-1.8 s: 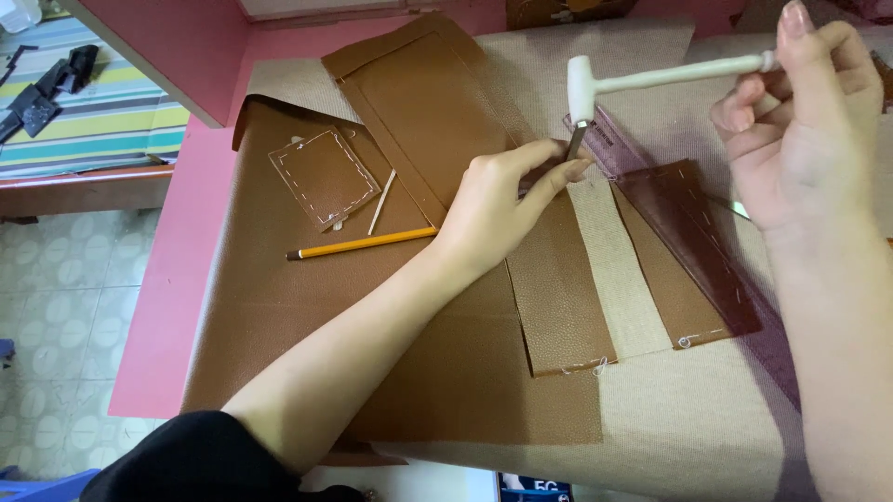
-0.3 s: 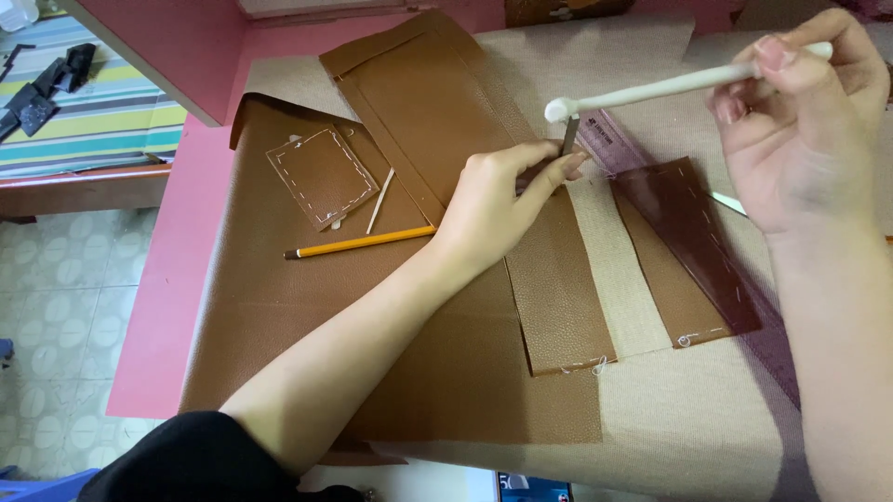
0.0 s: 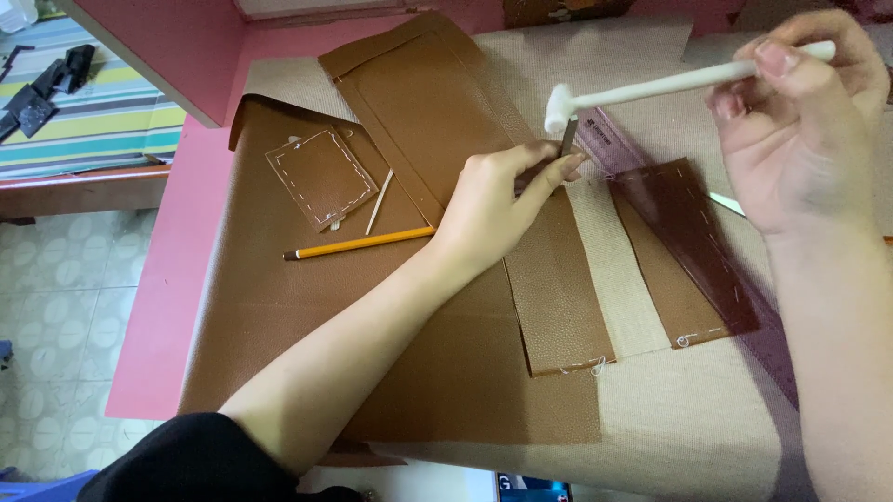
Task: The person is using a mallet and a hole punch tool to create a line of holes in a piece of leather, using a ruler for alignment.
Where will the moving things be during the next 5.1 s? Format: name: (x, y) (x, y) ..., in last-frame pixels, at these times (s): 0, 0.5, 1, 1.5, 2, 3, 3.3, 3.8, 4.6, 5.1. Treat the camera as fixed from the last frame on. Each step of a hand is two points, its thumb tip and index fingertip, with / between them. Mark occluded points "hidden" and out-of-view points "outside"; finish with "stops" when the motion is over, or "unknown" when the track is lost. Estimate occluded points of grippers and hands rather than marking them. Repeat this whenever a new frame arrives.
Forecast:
white mallet: (677, 84) (677, 76) (683, 57) (688, 70) (682, 68) (675, 85) (673, 88) (671, 98) (701, 54) (704, 56)
left hand: (574, 168)/(567, 177) (572, 166)/(569, 165) (573, 165)/(555, 191) (573, 165)/(561, 188) (576, 163)/(538, 194) (577, 163)/(562, 188) (577, 164)/(565, 188) (573, 171)/(571, 170) stops
right hand: (760, 56)/(784, 57) (772, 47)/(793, 34) (780, 42)/(798, 32) (783, 31)/(811, 37) (786, 50)/(800, 31) (782, 71)/(785, 61) (780, 81)/(774, 68) (770, 67)/(768, 54) (806, 32)/(819, 35) (809, 33)/(820, 39)

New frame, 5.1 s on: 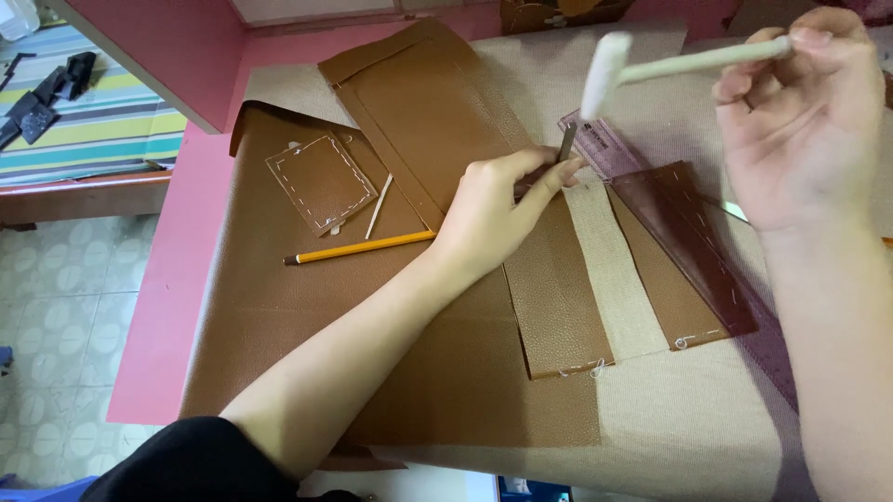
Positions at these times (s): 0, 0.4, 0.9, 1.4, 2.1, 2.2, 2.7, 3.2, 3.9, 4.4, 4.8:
white mallet: (698, 61) (690, 78) (691, 78) (690, 83) (672, 90) (674, 91) (681, 67) (693, 48) (693, 71) (691, 83) (678, 98)
right hand: (800, 38)/(811, 44) (792, 43)/(806, 47) (790, 21)/(814, 34) (795, 18)/(803, 30) (756, 21)/(737, 66) (749, 30)/(733, 70) (791, 20)/(759, 33) (819, 18)/(783, 25) (791, 41)/(769, 45) (787, 17)/(769, 57) (749, 27)/(758, 63)

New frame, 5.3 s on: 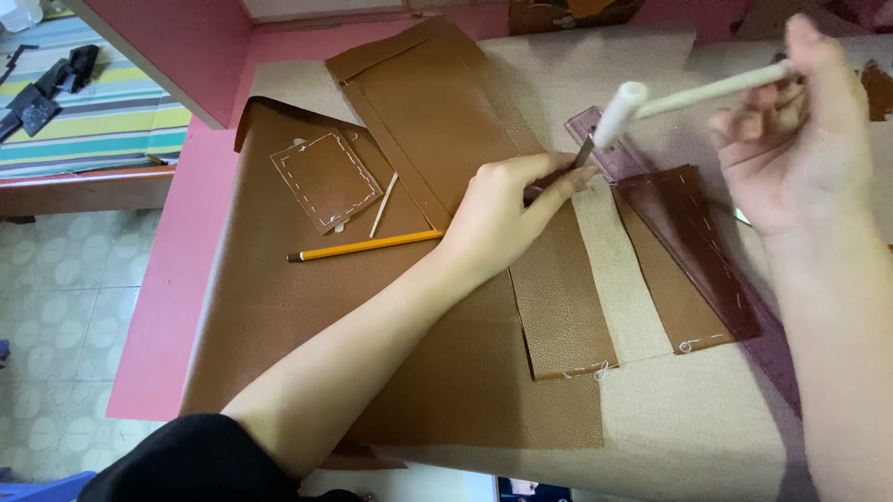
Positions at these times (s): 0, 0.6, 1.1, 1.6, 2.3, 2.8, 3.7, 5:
white mallet: (705, 93) (698, 98) (728, 71) (733, 83) (713, 65) (715, 40) (719, 59) (679, 83)
left hand: (583, 180)/(590, 171) (586, 180)/(584, 171) (586, 179)/(581, 180) (584, 178)/(582, 181) (586, 175)/(566, 199) (585, 175)/(564, 193) (578, 164)/(585, 157) (575, 164)/(590, 153)
right hand: (795, 25)/(789, 77) (796, 24)/(802, 66) (832, 20)/(813, 73) (826, 24)/(807, 86) (805, 29)/(806, 61) (873, 8)/(823, 44) (849, 10)/(808, 41) (786, 41)/(812, 79)

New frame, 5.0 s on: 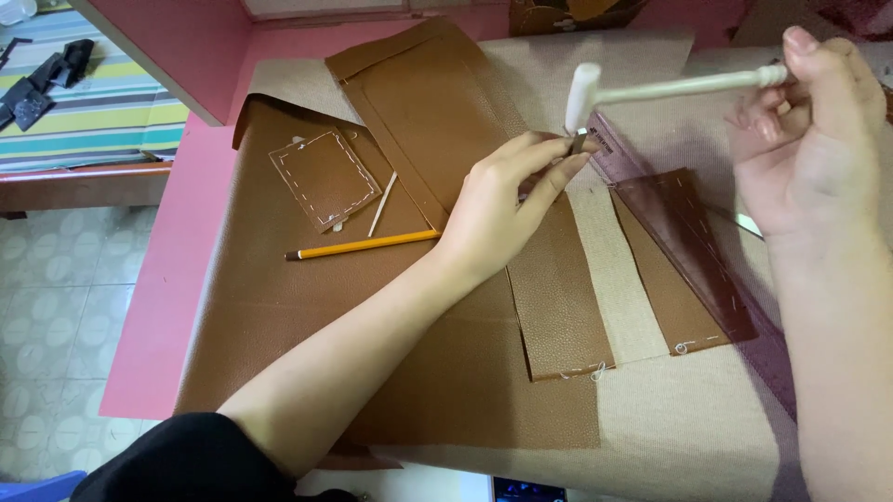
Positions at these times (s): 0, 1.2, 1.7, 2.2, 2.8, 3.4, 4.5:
white mallet: (679, 86) (694, 99) (734, 64) (712, 81) (716, 83) (693, 102) (722, 79)
left hand: (576, 164)/(591, 154) (578, 168)/(580, 160) (586, 173)/(581, 166) (582, 170)/(568, 178) stops
right hand: (785, 46)/(810, 84) (786, 58)/(829, 91) (815, 51)/(819, 76) (808, 45)/(829, 93) (805, 50)/(834, 90) (782, 59)/(820, 93) (816, 38)/(835, 66)

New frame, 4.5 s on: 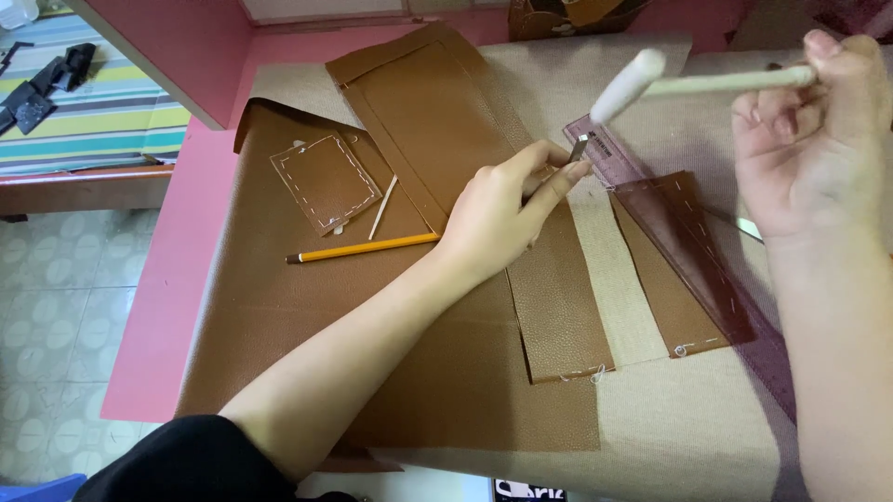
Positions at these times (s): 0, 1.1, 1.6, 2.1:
white mallet: (720, 84) (714, 84) (692, 100) (692, 116)
right hand: (813, 44)/(832, 71) (823, 35)/(841, 96) (785, 66)/(821, 93) (792, 63)/(818, 88)

